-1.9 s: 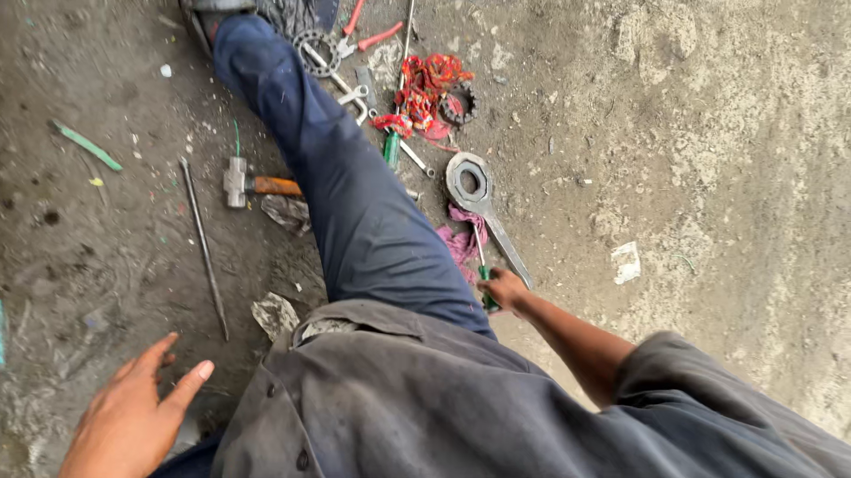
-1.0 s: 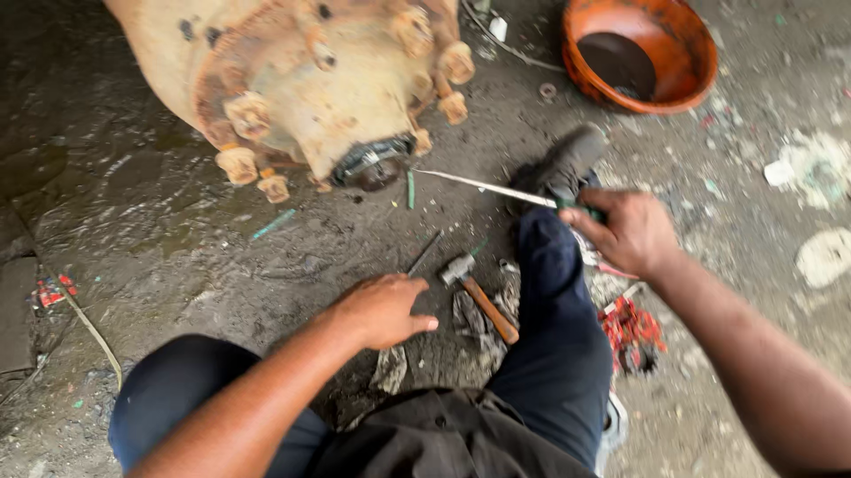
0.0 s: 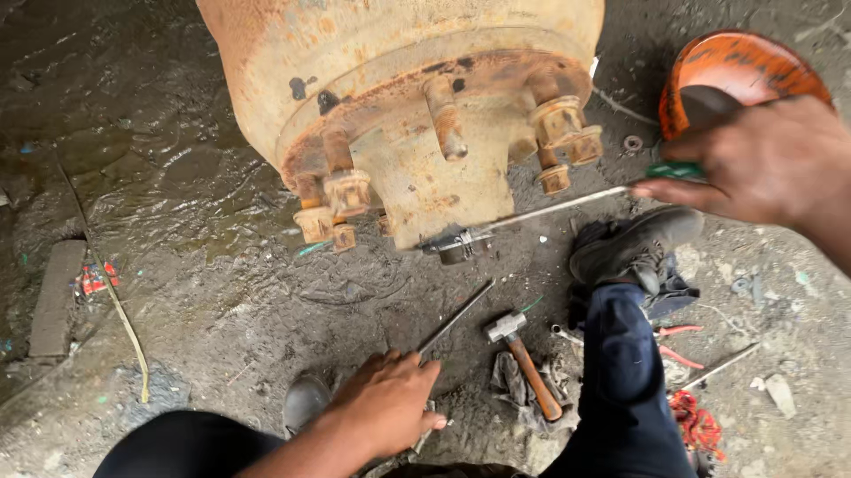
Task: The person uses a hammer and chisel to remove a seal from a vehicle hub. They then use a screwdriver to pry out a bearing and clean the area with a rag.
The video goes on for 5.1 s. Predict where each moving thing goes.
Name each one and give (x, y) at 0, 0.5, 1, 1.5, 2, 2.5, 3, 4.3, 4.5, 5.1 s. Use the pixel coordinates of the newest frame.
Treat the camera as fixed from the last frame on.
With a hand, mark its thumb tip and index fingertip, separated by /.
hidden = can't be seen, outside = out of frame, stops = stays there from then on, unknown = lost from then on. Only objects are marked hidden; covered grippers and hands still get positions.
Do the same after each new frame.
green-handled screwdriver: (588, 198) (600, 234) (576, 225) (597, 201) (591, 215) (594, 211) (608, 198) (655, 244) (662, 231) (683, 258)
left hand: (440, 426)/(428, 365) (457, 447)/(447, 381) (483, 433)/(475, 387) (661, 184)/(658, 163) (655, 193)/(642, 181) (657, 192)/(640, 185) (693, 182)/(665, 164) (701, 240)/(710, 214) (702, 220)/(709, 201) (731, 262)/(723, 247)
right hand: (647, 200)/(678, 164) (653, 251)/(699, 231) (626, 230)/(659, 195) (772, 121)/(690, 139) (788, 97)/(729, 79) (767, 108)/(726, 106) (782, 79)/(769, 90) outside outside outside

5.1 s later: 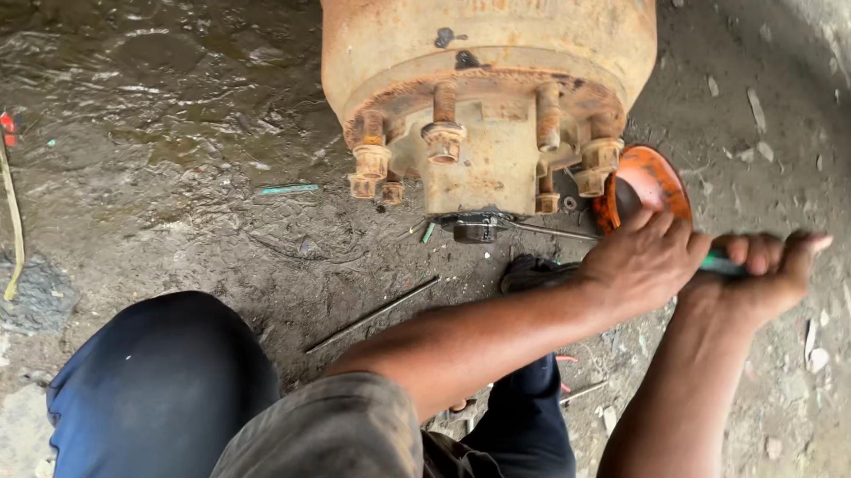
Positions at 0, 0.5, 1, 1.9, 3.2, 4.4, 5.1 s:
green-handled screwdriver: (632, 244) (614, 232) (619, 218) (565, 178) (579, 213) (449, 309) (331, 190)
left hand: (677, 249)/(672, 237) (662, 244)/(669, 231) (676, 205)/(674, 185) (552, 321)/(562, 280) (460, 305)/(453, 281) (447, 307)/(451, 294) (282, 212)/(296, 180)
right hand: (830, 243)/(789, 257) (805, 221)/(766, 229) (756, 168)/(743, 173) (705, 137)/(690, 150) (744, 226)/(709, 229) (460, 389)/(475, 343) (426, 274)/(426, 270)

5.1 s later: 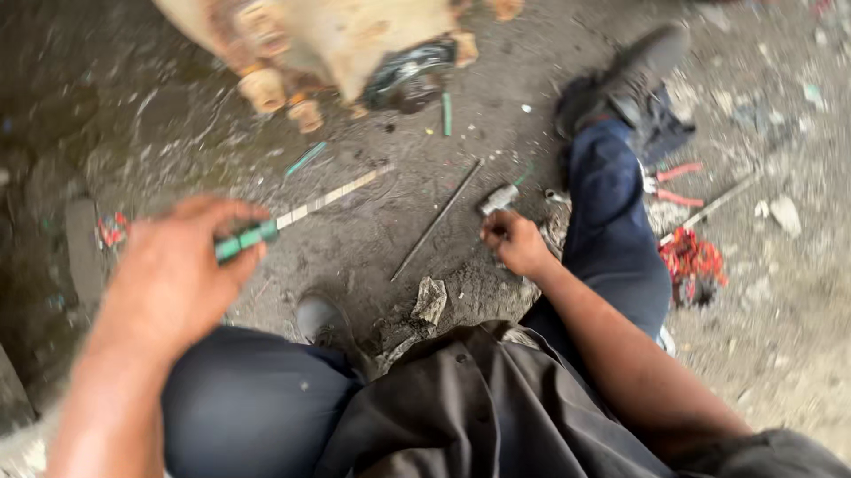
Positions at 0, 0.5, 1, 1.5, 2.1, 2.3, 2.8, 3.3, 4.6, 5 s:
green-handled screwdriver: (299, 212) (290, 170) (311, 198) (297, 230) (361, 206) (351, 203) (340, 177) (204, 267) (502, 117) (506, 121)
silver tabbed lock washer: (412, 80) (412, 80) (412, 80) (412, 80) (412, 80) (412, 80) (412, 80) (412, 80) (469, 85) (467, 93)
left hand: (262, 249)/(265, 218) (243, 200)/(240, 172) (270, 225)/(265, 207) (275, 225)/(284, 219) (344, 219)/(331, 188) (342, 224)/(324, 209) (324, 208)/(299, 184) (188, 277)/(175, 259) (398, 125)/(414, 124) (399, 122)/(422, 121)
right hand: (487, 235)/(487, 230) (528, 262)/(528, 254) (533, 295)/(529, 286) (527, 342)/(525, 334) (487, 323)/(485, 315) (484, 328)/(483, 323) (464, 288)/(464, 278) (507, 193)/(505, 179) (489, 88)/(478, 100) (488, 94)/(483, 107)

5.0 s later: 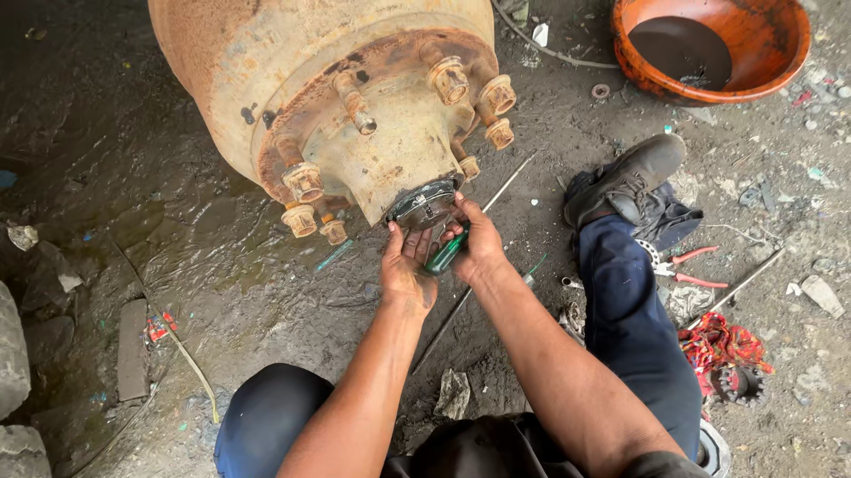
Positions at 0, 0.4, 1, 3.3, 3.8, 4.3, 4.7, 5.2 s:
green-handled screwdriver: (479, 215) (481, 216) (488, 214) hidden outside stops
silver tabbed lock washer: (427, 208) (424, 210) (429, 212) (704, 354) stops
left hand: (389, 225)/(410, 221) (392, 229)/(404, 225) (394, 221)/(415, 223) (352, 218)/(360, 214) (404, 232)/(409, 229) (441, 213)/(445, 218) (471, 238)/(421, 215) (435, 260)/(413, 221)

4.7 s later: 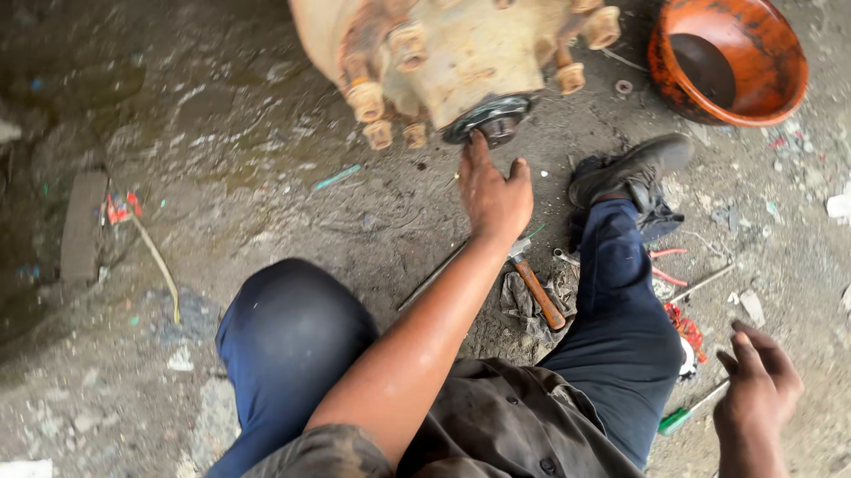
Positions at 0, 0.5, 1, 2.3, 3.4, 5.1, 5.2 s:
perforated metal ring: (662, 215) (662, 215) (662, 215) hidden hidden (624, 215) (640, 216)
left hand: (519, 158)/(470, 127) (490, 166)/(476, 119) (379, 186)/(369, 166) (424, 156)/(418, 136) (349, 160)/(337, 138) (343, 219)/(331, 205) (365, 217)/(354, 202)
right hand: (741, 336)/(739, 326) (524, 133)/(505, 131) (479, 84)/(480, 91) (453, 81)/(440, 82) (551, 123)/(576, 94) (632, 226)/(636, 224) (648, 220)/(650, 226)

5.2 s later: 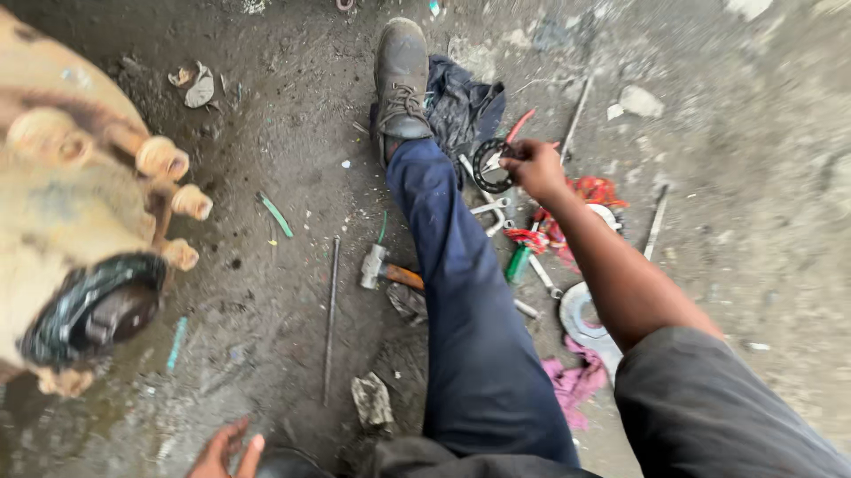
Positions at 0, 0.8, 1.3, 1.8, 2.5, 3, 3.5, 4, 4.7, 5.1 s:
perforated metal ring: (495, 166) (255, 406) (135, 388) (127, 342) (123, 310) (126, 309) (112, 315) (114, 316) (115, 312) (156, 315)
left hand: (242, 442)/(230, 427) (216, 428)/(217, 420) (109, 425)/(104, 419) (112, 367)/(101, 363) (100, 353)/(98, 359) (100, 345)/(81, 347) (89, 348)/(73, 360) (92, 351)/(80, 369) (93, 346)/(93, 363) (144, 344)/(140, 357)
right hand: (505, 163)/(514, 165) (280, 393)/(279, 389) (161, 360)/(161, 354) (140, 318)/(146, 303) (158, 291)/(150, 275) (164, 291)/(165, 278) (156, 302)/(158, 292) (156, 300)/(159, 296) (159, 295)/(159, 293) (198, 298)/(195, 297)

